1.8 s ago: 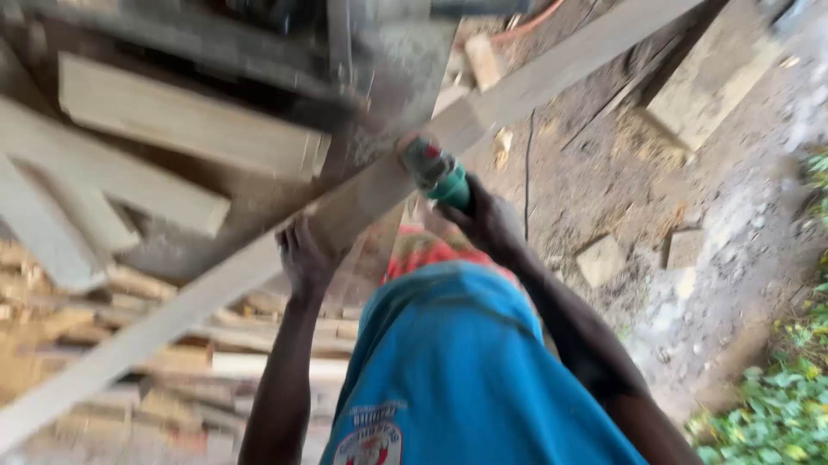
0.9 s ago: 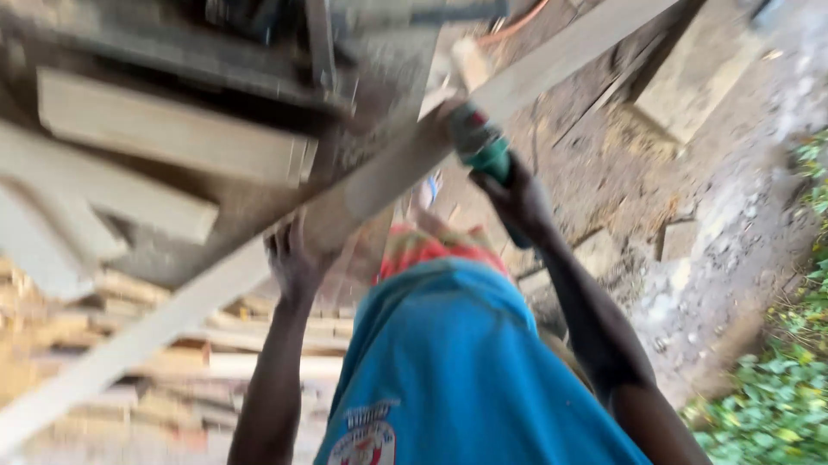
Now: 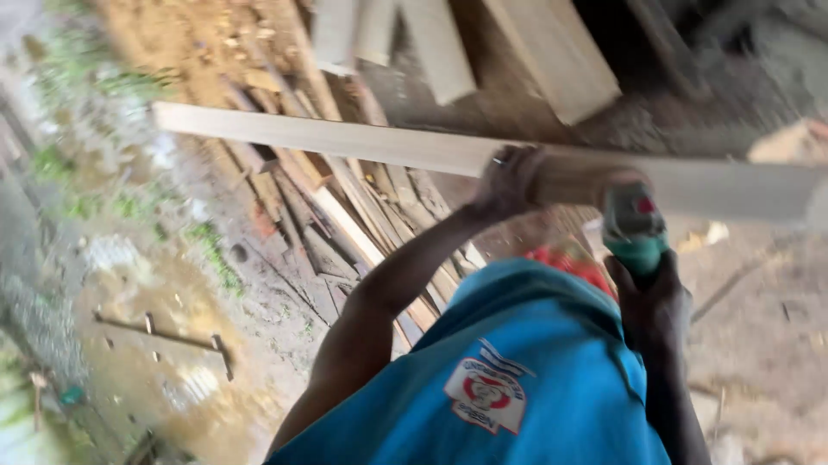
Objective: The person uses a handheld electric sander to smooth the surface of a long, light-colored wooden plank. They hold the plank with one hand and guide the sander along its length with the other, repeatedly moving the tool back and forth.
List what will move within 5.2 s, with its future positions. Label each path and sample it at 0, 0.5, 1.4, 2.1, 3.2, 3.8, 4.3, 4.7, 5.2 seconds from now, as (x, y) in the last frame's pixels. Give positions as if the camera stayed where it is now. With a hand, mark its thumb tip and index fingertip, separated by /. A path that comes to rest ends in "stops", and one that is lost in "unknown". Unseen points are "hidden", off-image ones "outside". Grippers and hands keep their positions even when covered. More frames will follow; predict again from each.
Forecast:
green handheld electric sander: (634, 230) (672, 214) (780, 213) (801, 247) (617, 228) (634, 209) (711, 210) (776, 217) (819, 242)
short pale wooden board: (666, 187) (640, 179) (652, 177) (647, 179) (647, 177) (643, 175) (644, 178) stops
left hand: (549, 204)/(543, 148) (527, 198)/(538, 151) (551, 199)/(536, 144) (552, 199)/(537, 145) (558, 194)/(542, 148) (554, 203)/(539, 150) (556, 204)/(540, 150) (547, 201)/(536, 147) (547, 204)/(536, 146)
right hand: (611, 261)/(644, 262) (641, 234)/(677, 231) (745, 236)/(764, 236) (759, 264)/(774, 269) (591, 258)/(636, 240) (606, 241)/(655, 222) (671, 233)/(711, 226) (734, 241)/(758, 242) (772, 260)/(784, 264)

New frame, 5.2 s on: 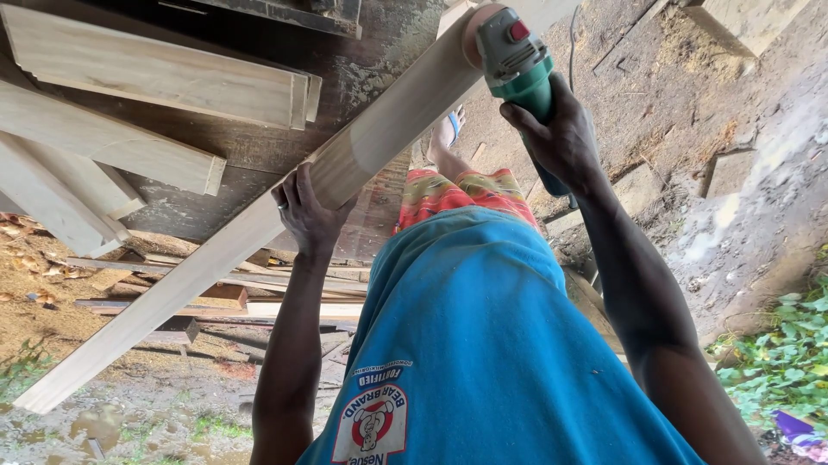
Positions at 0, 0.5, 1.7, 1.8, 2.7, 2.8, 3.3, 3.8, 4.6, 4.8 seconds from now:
green handheld electric sander: (519, 67) (448, 143) (517, 69) (521, 76) (394, 154) (406, 140) (472, 84) (612, 67) (603, 143) (597, 136)
short pale wooden board: (404, 114) (401, 112) (403, 114) (402, 114) (398, 114) (400, 114) (390, 121) (396, 115) (335, 121) (365, 133)
left hand: (363, 190)/(305, 163) (366, 188)/(309, 163) (363, 188)/(309, 165) (363, 188)/(308, 164) (358, 189)/(308, 169) (359, 188)/(308, 168) (360, 189)/(309, 169) (397, 172)/(336, 122) (279, 169)/(283, 157) (318, 176)/(326, 170)
right hand: (504, 109)/(521, 99) (447, 187)/(471, 153) (496, 110)/(524, 99) (502, 114)/(528, 110) (396, 196)/(414, 148) (407, 182)/(425, 137) (455, 131)/(482, 103) (580, 99)/(598, 94) (570, 165)/(589, 162) (567, 160)/(582, 160)

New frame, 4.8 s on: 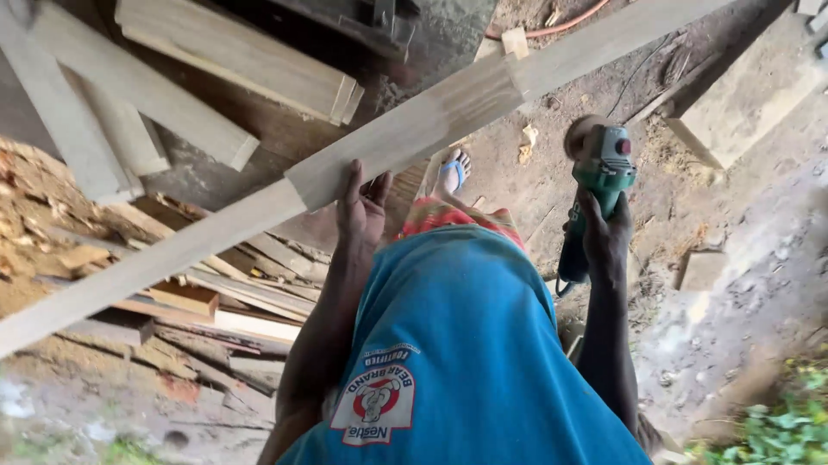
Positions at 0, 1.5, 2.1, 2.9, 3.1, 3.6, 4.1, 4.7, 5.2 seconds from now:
green handheld electric sander: (603, 171) (450, 147) (488, 118) (523, 122) (517, 141) (445, 177) (426, 164) (483, 119) (507, 105)
short pale wooden board: (404, 134) (413, 136) (423, 133) (423, 129) (423, 132) (423, 140) (423, 135) (416, 141) (424, 136)
left hand: (354, 161)/(360, 161) (370, 181)/(345, 147) (383, 185)/(362, 151) (371, 179)/(362, 150) (381, 185)/(350, 145) (365, 200)/(334, 156) (362, 193)/(337, 152) (358, 196)/(343, 152) (366, 203)/(341, 154)
right hand: (576, 187)/(587, 192) (438, 180)/(463, 155) (475, 149)/(494, 136) (507, 148)/(528, 148) (499, 167)/(519, 165) (438, 208)/(461, 181) (423, 199)/(445, 165) (467, 153)/(492, 136) (496, 137)/(512, 135)

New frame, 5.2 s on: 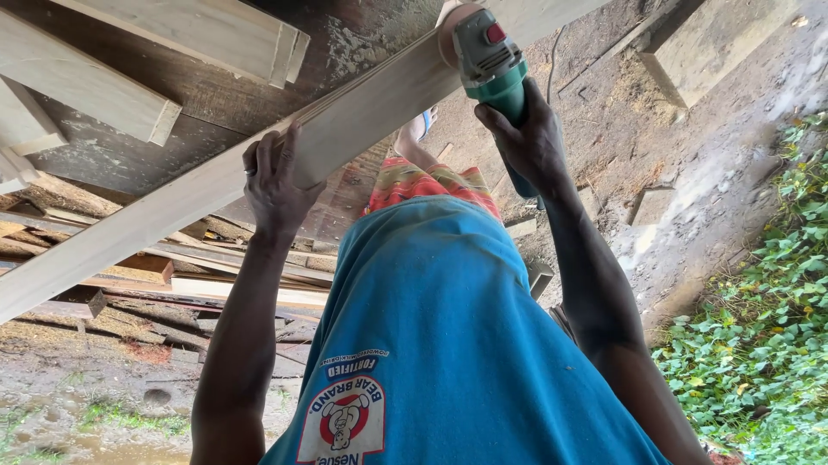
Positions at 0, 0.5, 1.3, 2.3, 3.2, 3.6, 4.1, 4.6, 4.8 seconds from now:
green handheld electric sander: (492, 68) (507, 76) (482, 120) (465, 112) (501, 108) (431, 142) (380, 139) (462, 85) (487, 69)
right hand: (479, 110)/(497, 104) (492, 114)/(507, 110) (462, 156)/(490, 131) (453, 150)/(479, 110) (478, 144)/(503, 120) (424, 183)/(449, 146) (382, 182)/(403, 135) (441, 131)/(471, 105) (463, 113)/(492, 95)

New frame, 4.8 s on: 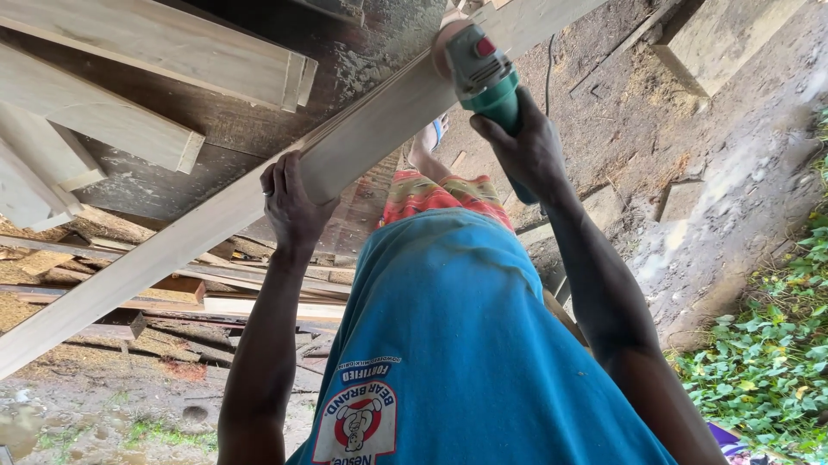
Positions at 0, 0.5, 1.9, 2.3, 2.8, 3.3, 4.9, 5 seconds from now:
green handheld electric sander: (485, 78) (507, 93) (379, 165) (437, 116) (491, 81) (523, 107) (590, 127) (598, 133)
short pale wooden board: (391, 116) (394, 115) (382, 124) (381, 124) (381, 126) (383, 118) (156, 82) (156, 82)
short tan wooden board: (162, 48) (162, 48) (162, 48) (162, 48) (162, 48) (162, 48) (96, 125) (10, 88)
left hand: (333, 192)/(300, 153) (343, 191)/(295, 150) (309, 193)/(279, 193) (306, 193)/(279, 194) (311, 197)/(279, 201) (307, 192)/(263, 189) (156, 96)/(80, 43) (129, 103)/(62, 63)
right hand: (464, 122)/(493, 101) (493, 132)/(507, 122) (385, 206)/(403, 159) (427, 160)/(455, 128) (479, 122)/(498, 114) (509, 143)/(528, 134) (536, 159)/(540, 146) (516, 150)/(522, 137)

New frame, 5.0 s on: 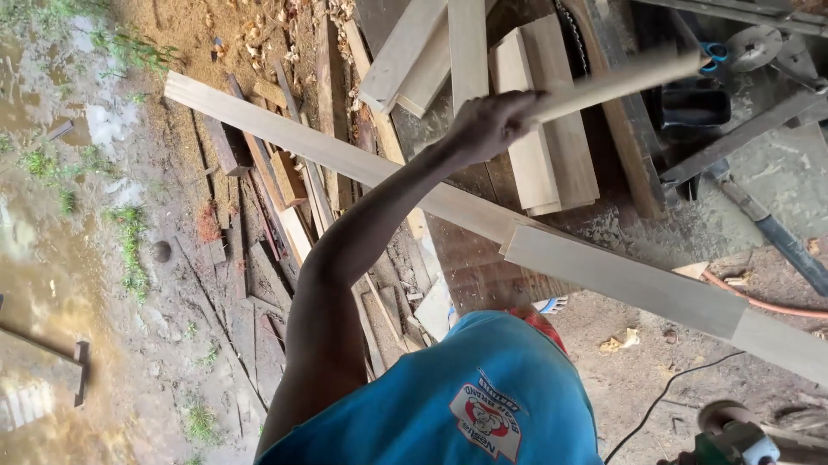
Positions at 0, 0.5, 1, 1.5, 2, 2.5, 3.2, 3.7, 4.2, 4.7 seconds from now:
green handheld electric sander: (735, 444) (699, 463) (713, 431) (663, 340) (602, 311) (659, 342) (725, 374) (697, 366) (616, 325) (612, 311)
short tan wooden board: (582, 96) (641, 267) (655, 284) (644, 277) (652, 282) (647, 279) (646, 278) (641, 277) (631, 274) (650, 276)
left hand: (533, 126)/(543, 89) (593, 298)/(623, 223) (596, 307)/(632, 228) (546, 281)/(565, 222) (555, 279)/(569, 225) (566, 282)/(565, 224) (556, 280)/(559, 221) (546, 274)/(547, 216) (542, 275)/(544, 215) (551, 278)/(548, 222)
right hand: (658, 385)/(668, 383) (655, 456)/(670, 463) (664, 421)/(682, 434) (629, 348)/(646, 364) (582, 329)/(614, 326) (631, 356)/(654, 360) (701, 379)/(709, 386) (670, 375)/(683, 376) (592, 345)/(619, 344) (586, 330)/(621, 325)

